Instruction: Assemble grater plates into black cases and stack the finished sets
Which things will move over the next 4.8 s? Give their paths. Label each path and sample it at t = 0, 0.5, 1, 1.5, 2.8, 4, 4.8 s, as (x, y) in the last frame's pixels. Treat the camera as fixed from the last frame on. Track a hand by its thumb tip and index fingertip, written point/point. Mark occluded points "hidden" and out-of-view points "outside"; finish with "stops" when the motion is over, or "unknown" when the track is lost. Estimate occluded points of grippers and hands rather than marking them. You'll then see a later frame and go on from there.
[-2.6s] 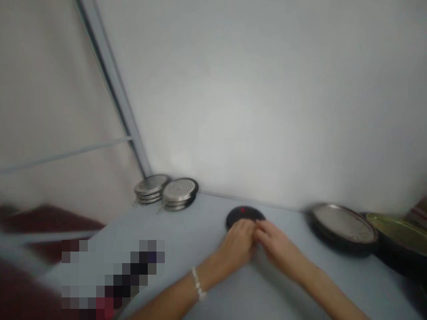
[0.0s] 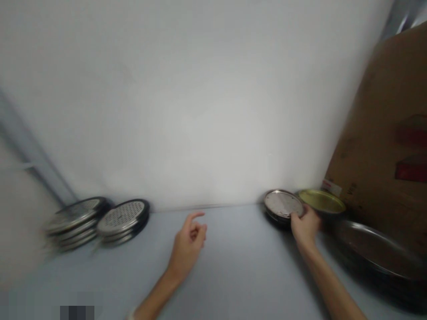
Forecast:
plain steel base plate: (284, 203) (282, 204) (283, 205) (284, 206) (226, 231) (164, 256) (193, 308)
left hand: (206, 224)/(203, 215) (209, 234)/(209, 226) (209, 234)/(208, 227) (208, 234)/(207, 228) (205, 229)/(208, 229) (171, 233)/(175, 230) (204, 267)/(212, 266)

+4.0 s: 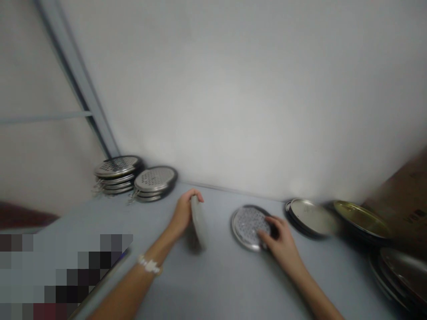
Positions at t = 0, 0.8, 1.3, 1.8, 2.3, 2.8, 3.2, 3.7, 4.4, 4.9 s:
plain steel base plate: (199, 222) (229, 279) (233, 282) (233, 289) stops
flat perforated grater disc: (252, 227) (252, 225) (251, 225) (248, 224) (238, 232) (231, 237) (224, 300) (229, 301) (229, 289) (229, 290)
left hand: (198, 203)/(201, 202) (226, 243)/(233, 245) (230, 237)/(234, 241) (232, 225)/(232, 225) (227, 209)/(219, 228) (226, 217)/(227, 216) (230, 261)/(232, 265) (233, 263)/(244, 246) (235, 259)/(244, 244) (234, 258)/(238, 252)
right hand: (262, 229)/(265, 219) (261, 229)/(264, 220) (259, 232)/(263, 223) (260, 231)/(260, 229) (256, 239)/(255, 234) (263, 234)/(259, 231) (271, 228)/(268, 229) (271, 229)/(267, 231) (268, 230)/(265, 233) (267, 230)/(264, 234)

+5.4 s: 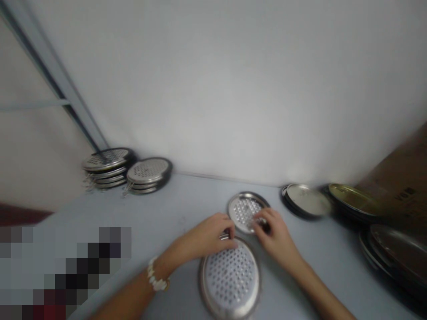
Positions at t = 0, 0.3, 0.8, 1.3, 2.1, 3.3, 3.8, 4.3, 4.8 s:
plain steel base plate: (230, 279) (230, 271) (236, 250) (215, 248) (226, 251) (229, 270) stops
flat perforated grater disc: (230, 276) (230, 266) (236, 247) (217, 245) (226, 249) (231, 248) hidden hidden hidden
rimmed perforated steel lid: (249, 212) (249, 213) (255, 205) (257, 202) (244, 205) (241, 194) (232, 237) (232, 246) (232, 249)
round black case: hidden hidden (265, 194) (267, 194) (251, 201) stops
left hand: (236, 245)/(234, 241) (225, 229)/(230, 232) (223, 220)/(225, 222) (211, 214)/(216, 217) (218, 218)/(220, 219) (219, 196)/(220, 196) (222, 207)/(224, 207) (224, 217)/(225, 216) (225, 218)/(223, 222)
right hand: (253, 222)/(253, 222) (249, 231)/(252, 229) (255, 223)/(255, 221) (261, 219)/(258, 222) (258, 225)/(254, 228) (262, 215)/(261, 207) (258, 262)/(261, 254) (254, 277)/(264, 262) (254, 281)/(251, 240)

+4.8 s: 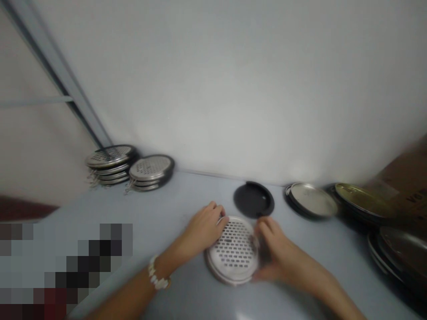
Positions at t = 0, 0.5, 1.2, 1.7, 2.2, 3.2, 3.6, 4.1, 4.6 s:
rimmed perforated steel lid: (234, 248) (232, 252) (232, 255) (232, 255) (232, 251) (241, 220) (241, 219) (243, 221) (248, 222)
round black case: (254, 199) (254, 199) (254, 199) (254, 199) (254, 199) (259, 214) (259, 214) (253, 218) (254, 221)
left hand: (226, 216)/(224, 220) (226, 215)/(226, 215) (231, 219)/(230, 222) (230, 218)/(229, 221) (227, 213)/(221, 217) (226, 211)/(226, 205) (230, 217)/(229, 203) (231, 217)/(232, 203) (241, 253)/(242, 210)
right hand: (256, 280)/(253, 239) (244, 299)/(235, 224) (233, 309)/(232, 227) (229, 310)/(232, 228) (260, 217)/(261, 206) (270, 222)/(268, 201) (266, 219)/(261, 202) (264, 220)/(258, 205) (265, 216)/(263, 209)

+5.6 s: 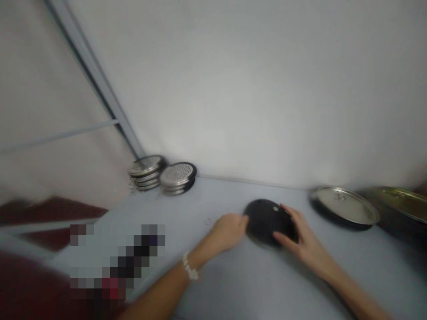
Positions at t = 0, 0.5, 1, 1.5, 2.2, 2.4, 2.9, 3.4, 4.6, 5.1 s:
small metal hook: (208, 221) (222, 221) (237, 220) (254, 220) (258, 222) (259, 219) (260, 220) (263, 220) (268, 217) (267, 224)
left hand: (246, 221)/(244, 230) (207, 224)/(210, 219) (209, 231)/(218, 230) (251, 225)/(257, 219) (261, 225)/(259, 223) (226, 224)/(227, 222) (216, 228)/(224, 228) (267, 221)/(265, 221) (271, 221)/(268, 219) (273, 223)/(266, 225)
right hand: (277, 230)/(281, 206) (280, 227)/(281, 210) (275, 211)/(269, 203) (261, 234)/(254, 225) (266, 232)/(255, 223) (268, 225)/(259, 220) (269, 225)/(259, 222) (269, 225)/(259, 222) (275, 226)/(269, 229) (273, 231)/(267, 234)

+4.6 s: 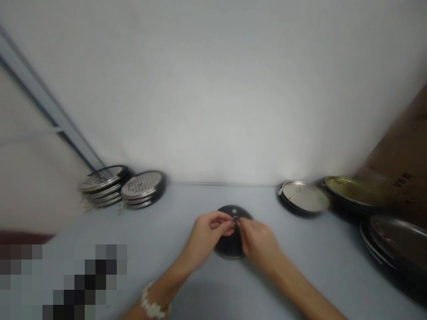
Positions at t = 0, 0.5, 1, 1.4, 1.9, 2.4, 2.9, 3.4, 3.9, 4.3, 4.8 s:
round black case: (234, 232) (234, 232) (234, 232) (234, 232) (234, 232) (234, 232) (234, 232) (231, 230) (232, 229) (233, 228) (175, 186)
small metal hook: (236, 220) (235, 227) (234, 225) (232, 223) (233, 223) (231, 230) (228, 251) (228, 250) (232, 252) hidden hidden
left hand: (236, 224)/(234, 222) (237, 226)/(233, 228) (237, 225)/(233, 227) (233, 219)/(230, 221) (235, 225)/(232, 222) (231, 232)/(232, 230) (225, 249)/(226, 253) (225, 248)/(226, 257) (229, 254)/(230, 254) (222, 241)/(231, 228) (154, 190)/(150, 187)
right hand: (243, 228)/(238, 232) (241, 233)/(236, 237) (242, 234)/(236, 237) (239, 231)/(235, 235) (234, 230)/(227, 231) (230, 230)/(228, 236) (236, 254)/(224, 256) (237, 258)/(223, 255) (241, 254)/(232, 259) (235, 244)/(215, 241) (242, 238)/(232, 232)

